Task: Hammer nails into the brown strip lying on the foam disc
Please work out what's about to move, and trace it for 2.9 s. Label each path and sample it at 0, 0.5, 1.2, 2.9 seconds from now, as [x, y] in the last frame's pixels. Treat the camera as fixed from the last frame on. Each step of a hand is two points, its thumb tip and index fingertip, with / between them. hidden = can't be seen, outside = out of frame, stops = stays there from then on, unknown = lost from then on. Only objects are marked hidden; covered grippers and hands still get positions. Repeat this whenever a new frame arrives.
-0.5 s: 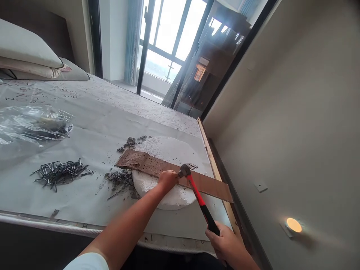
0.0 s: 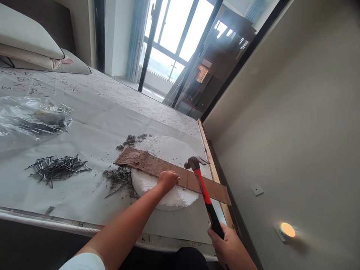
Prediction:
red and black claw hammer: [205, 195] [204, 194] [202, 192] [200, 214]
left hand: [179, 178]/[175, 183] [171, 169]/[176, 168] [163, 170]/[168, 169] [117, 195]/[114, 196]

